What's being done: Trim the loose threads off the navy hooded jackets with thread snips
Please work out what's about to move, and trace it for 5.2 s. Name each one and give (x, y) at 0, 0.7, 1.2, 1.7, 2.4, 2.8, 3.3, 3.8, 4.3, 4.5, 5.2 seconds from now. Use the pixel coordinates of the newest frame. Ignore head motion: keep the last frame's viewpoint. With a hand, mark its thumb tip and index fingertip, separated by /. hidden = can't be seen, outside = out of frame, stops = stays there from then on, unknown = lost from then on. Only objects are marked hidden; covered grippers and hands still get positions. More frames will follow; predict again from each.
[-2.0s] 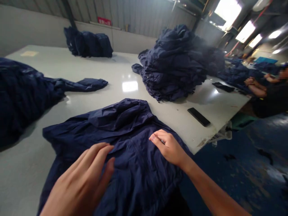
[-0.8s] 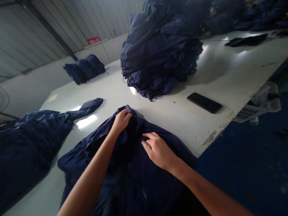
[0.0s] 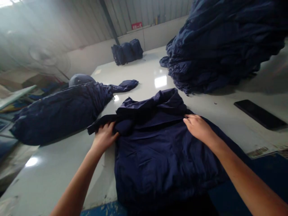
navy hooded jacket: (155, 144) (144, 144) (156, 145) (153, 146) (146, 145) stops
metal thread snips: (171, 141) (164, 134) (177, 159) (173, 169) (174, 159) (169, 176) (167, 174) (167, 173) (167, 172) (171, 156) (190, 170)
left hand: (123, 132)/(119, 121) (117, 142)/(120, 137) (150, 163)/(149, 154) (144, 161)/(145, 158) (151, 164)/(151, 157) (153, 166)/(151, 167) (157, 172)/(154, 171) (157, 174)/(155, 171) (156, 174)/(153, 171) (157, 174)/(152, 166) (157, 172)/(149, 154)
right hand: (184, 117)/(181, 121) (159, 133)/(164, 140) (168, 157)/(173, 165) (159, 164)/(174, 175) (156, 159)/(170, 171) (166, 178)/(168, 184) (161, 180)/(166, 183) (159, 179)/(166, 184) (159, 176)/(167, 184) (162, 164)/(172, 173) (165, 169)/(182, 182)

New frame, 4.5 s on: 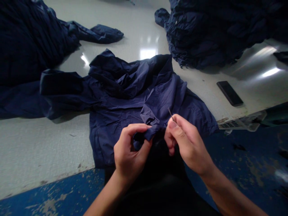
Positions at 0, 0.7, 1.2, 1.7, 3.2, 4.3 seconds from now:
metal thread snips: (171, 117) (187, 131) (192, 126) (170, 138) (177, 127) (181, 126)
left hand: (149, 137)/(147, 129) (150, 136)/(141, 118) (151, 135)/(152, 133) (154, 138)/(158, 138) (157, 139)/(159, 139) (161, 138)/(162, 134)
right hand: (162, 125)/(169, 135) (160, 132)/(175, 142) (184, 127)/(186, 136) (164, 147)/(177, 148) (163, 138)/(166, 132) (172, 133)/(175, 128)

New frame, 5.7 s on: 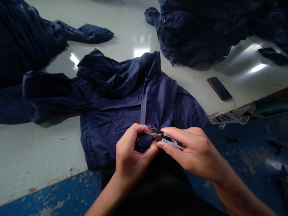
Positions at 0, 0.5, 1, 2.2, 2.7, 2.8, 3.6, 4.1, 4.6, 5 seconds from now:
navy hooded jacket: (130, 108) (132, 109) (132, 108) (132, 112) (131, 111) (132, 111) (134, 111) (125, 111) (82, 117) (5, 126)
metal thread snips: (164, 137) (168, 121) (174, 120) (193, 132) (177, 119) (179, 119) (198, 131) (180, 116) (54, 125) outside
left hand: (154, 139)/(150, 135) (155, 147)/(150, 140) (146, 139)/(139, 129) (149, 138)/(153, 133) (145, 129)/(145, 130) (141, 131)/(140, 134) (152, 134)/(143, 133) (152, 139)/(153, 135) unknown
right hand: (159, 146)/(159, 144) (155, 125)/(166, 132) (156, 123)/(169, 126) (170, 133)/(186, 143) (168, 130)/(174, 126) (169, 126)/(176, 126) (169, 139)/(188, 140) (162, 122)/(175, 124) (16, 132)/(71, 138) outside

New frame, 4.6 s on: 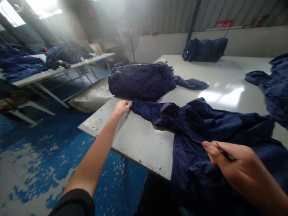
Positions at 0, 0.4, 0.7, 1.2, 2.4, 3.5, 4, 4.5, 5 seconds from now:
navy hooded jacket: (210, 147) (187, 134) (195, 147) (232, 156) (235, 156) (228, 151) (230, 153) (232, 155) (241, 157)
metal thread snips: (225, 154) (142, 107) (172, 129) (235, 176) (260, 200) (247, 191) (247, 193) (251, 197) (267, 182)
right hand: (202, 144)/(218, 163) (132, 109)/(137, 112) (158, 130)/(161, 127) (222, 167)/(225, 170) (251, 200)/(249, 191) (239, 189)/(235, 182) (239, 190)/(235, 186) (245, 195)/(239, 192) (252, 180)/(254, 186)

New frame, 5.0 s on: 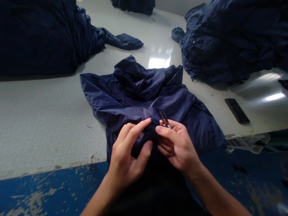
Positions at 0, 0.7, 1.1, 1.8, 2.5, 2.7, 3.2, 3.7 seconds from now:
navy hooded jacket: (151, 109) (150, 111) (150, 111) (150, 112) (158, 111) (159, 115) (155, 117) (154, 117)
metal thread snips: (166, 122) (166, 148) (163, 147) (163, 149) (177, 140) (169, 131) (160, 134) (176, 144)
left hand: (148, 141)/(149, 121) (152, 144)/(152, 146) (152, 146)/(154, 149) (153, 150)/(155, 151) (147, 153)/(142, 143) (127, 139)/(132, 154) (127, 136)/(135, 140) (152, 155)/(147, 145)
right hand: (155, 127)/(160, 129) (164, 151)/(169, 155) (162, 151)/(167, 155) (161, 155)/(166, 156) (158, 143)/(166, 154) (147, 139)/(159, 147) (140, 143)/(158, 147) (151, 148)/(170, 158)

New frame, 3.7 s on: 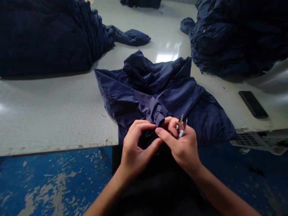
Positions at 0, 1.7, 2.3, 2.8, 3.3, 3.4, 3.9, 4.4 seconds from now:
navy hooded jacket: (161, 103) (174, 102) (162, 110) (156, 115) (159, 109) (158, 110) (151, 121) (157, 123)
metal thread snips: (181, 127) (188, 129) (196, 113) (174, 39) (211, 22) (199, 47) (178, 80) (181, 112)
left hand: (159, 137)/(154, 128) (149, 130)/(145, 134) (148, 128)/(150, 117) (141, 160)/(144, 164) (147, 107)/(147, 97) (149, 114)/(150, 101) (140, 134)/(140, 120) (147, 116)/(145, 107)
right hand: (158, 130)/(176, 139) (168, 124)/(186, 132) (190, 111)/(196, 118) (151, 45)/(154, 59) (203, 28)/(187, 47) (180, 55)/(174, 68) (165, 76)/(161, 87) (176, 105)/(170, 101)

